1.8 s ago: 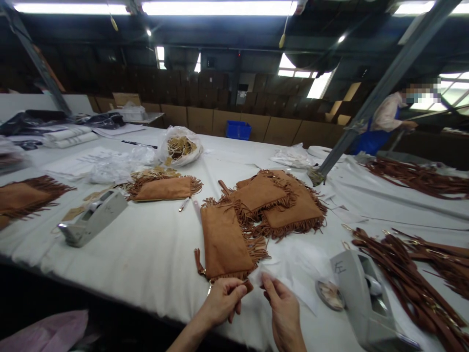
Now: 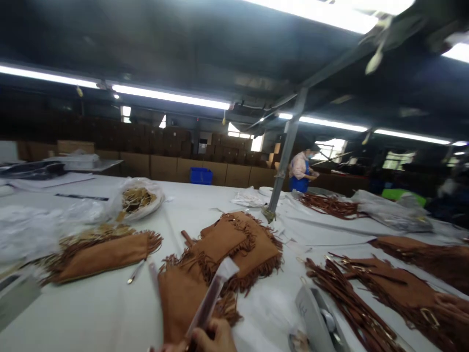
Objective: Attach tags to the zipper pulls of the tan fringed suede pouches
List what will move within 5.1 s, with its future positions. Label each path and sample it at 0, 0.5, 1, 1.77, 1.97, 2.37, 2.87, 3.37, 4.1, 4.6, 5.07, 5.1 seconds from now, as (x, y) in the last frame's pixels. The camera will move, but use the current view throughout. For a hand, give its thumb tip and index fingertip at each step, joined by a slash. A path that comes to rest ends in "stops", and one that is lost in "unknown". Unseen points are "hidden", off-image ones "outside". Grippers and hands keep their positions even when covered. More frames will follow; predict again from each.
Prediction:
tan fringed suede pouch: (187, 303) (187, 297) (186, 297) (185, 310) (184, 311) (185, 313) (183, 316) (182, 313) stops
long translucent sleeve: (213, 295) (214, 277) (212, 278) (172, 348) outside outside outside outside outside outside outside outside
left hand: (201, 324)/(203, 318) outside (180, 342)/(185, 351) outside outside outside outside outside outside outside outside outside
right hand: (196, 324)/(197, 333) (196, 314)/(195, 325) (192, 318)/(194, 331) outside outside outside outside outside outside outside outside outside

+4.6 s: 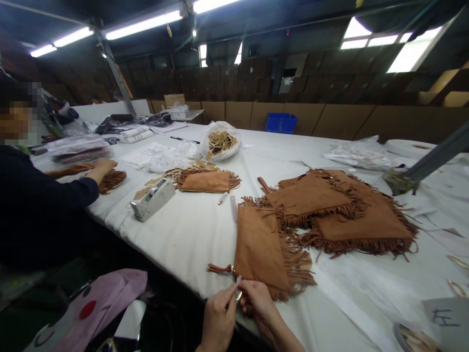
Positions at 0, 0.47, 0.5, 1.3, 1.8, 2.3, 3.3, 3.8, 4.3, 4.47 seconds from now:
long translucent sleeve: (236, 298) (228, 334) (228, 334) hidden hidden (234, 304) (193, 339) (229, 334) stops
left hand: (237, 292)/(242, 286) (238, 285)/(242, 300) (238, 285)/(243, 303) unknown
right hand: (237, 276)/(239, 291) (238, 277)/(240, 294) (239, 277)/(240, 294) outside outside outside (241, 293)/(250, 315) (241, 297)/(245, 319) (244, 295)/(251, 323) (245, 294)/(252, 323)

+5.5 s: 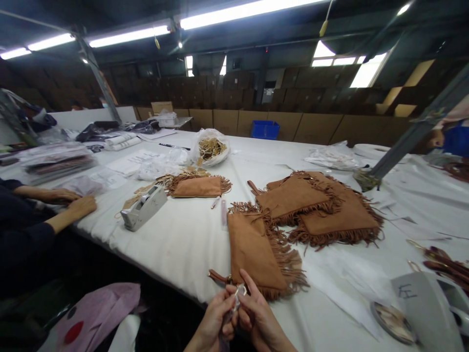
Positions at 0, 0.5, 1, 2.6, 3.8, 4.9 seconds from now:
tan fringed suede pouch: (254, 250) (255, 253) (253, 251) (256, 260) (252, 251) (255, 251)
long translucent sleeve: (230, 323) (228, 323) (240, 324) hidden (265, 336) (265, 336)
short translucent sleeve: hidden hidden hidden (358, 289) (279, 272) (266, 279)
left hand: (238, 291)/(238, 297) (224, 271)/(227, 277) (233, 279)/(239, 270) (262, 290)/(261, 290) (262, 291)/(262, 299) (262, 296)/(256, 284)
right hand: (240, 290)/(242, 270) (240, 294)/(240, 274) (246, 283)/(247, 271) (356, 281)/(354, 292) (280, 270)/(281, 278) (268, 283)/(265, 289)

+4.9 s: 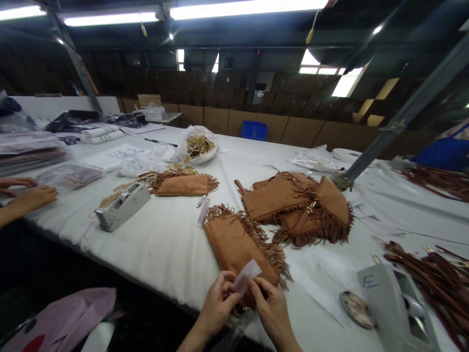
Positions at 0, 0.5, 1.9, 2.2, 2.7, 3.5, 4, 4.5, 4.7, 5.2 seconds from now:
tan fringed suede pouch: (238, 248) (237, 251) (239, 256) (238, 257) (239, 258) (239, 257) (238, 254) (237, 256) stops
short translucent sleeve: (247, 276) (244, 281) (221, 318) (222, 309) (221, 305) (216, 305) (215, 303) (214, 303) (216, 304) (214, 312)
left hand: (242, 292)/(237, 281) (235, 298)/(228, 272) (233, 310)/(223, 296) (227, 308)/(220, 292) (222, 300)/(218, 276) (219, 310)/(217, 319) (214, 308)/(216, 318) (218, 305)/(215, 320) (221, 306)/(214, 320) (217, 306)/(212, 316)
right hand: (249, 280)/(246, 285) (238, 288)/(237, 293) (239, 311)/(232, 301) (238, 314)/(231, 301) (227, 309)/(221, 296) (225, 298)/(222, 305) (221, 302)/(219, 307) (218, 299)/(220, 308) (219, 300)/(219, 312) (223, 312)/(215, 315)

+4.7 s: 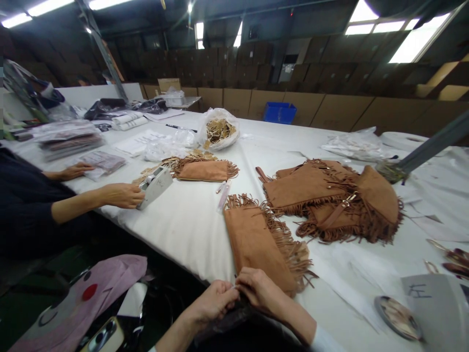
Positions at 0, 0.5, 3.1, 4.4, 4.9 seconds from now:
short translucent sleeve: (236, 287) (234, 294) (239, 299) stops
left hand: (241, 290)/(234, 301) (237, 289)/(231, 297) (247, 297)/(243, 317) (239, 303)/(243, 289) (241, 295)/(243, 297)
right hand: (239, 284)/(239, 294) (243, 296)/(235, 297) outside (245, 295)/(252, 313) (243, 297)/(246, 313)

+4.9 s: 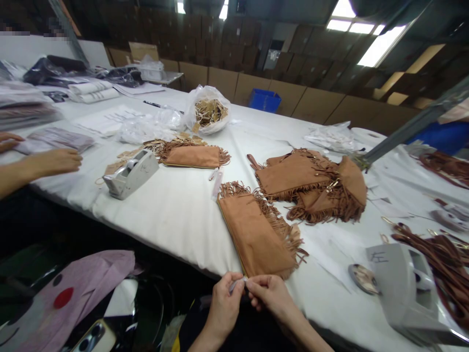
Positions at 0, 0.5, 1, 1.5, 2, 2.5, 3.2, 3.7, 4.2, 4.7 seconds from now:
tan fringed suede pouch: (255, 235) (254, 233) (252, 236) (251, 235) (251, 232) (244, 240) (207, 146) (196, 159) stops
long translucent sleeve: hidden hidden hidden hidden hidden hidden (197, 213) (201, 174) (201, 174) hidden
short translucent sleeve: (239, 284) (241, 281) (235, 282) (231, 279) (226, 277) (215, 294) (186, 179) (205, 159) (205, 159) hidden
tan fringed suede pouch: (287, 175) (287, 175) (287, 175) (287, 175) (287, 175) (287, 175) (287, 175) (284, 178) (281, 181) (280, 184)
left hand: (244, 279)/(244, 279) (244, 273)/(245, 281) (240, 271)/(237, 277) (240, 269)/(233, 277) (232, 261)/(232, 269) (228, 256)/(229, 269) (204, 151)/(195, 145) unknown
right hand: (246, 281)/(249, 294) (247, 277)/(256, 274) (250, 291)/(253, 286) (240, 279)/(240, 282) (243, 283)/(237, 266) (263, 250)/(264, 231) (292, 257)/(294, 244) unknown

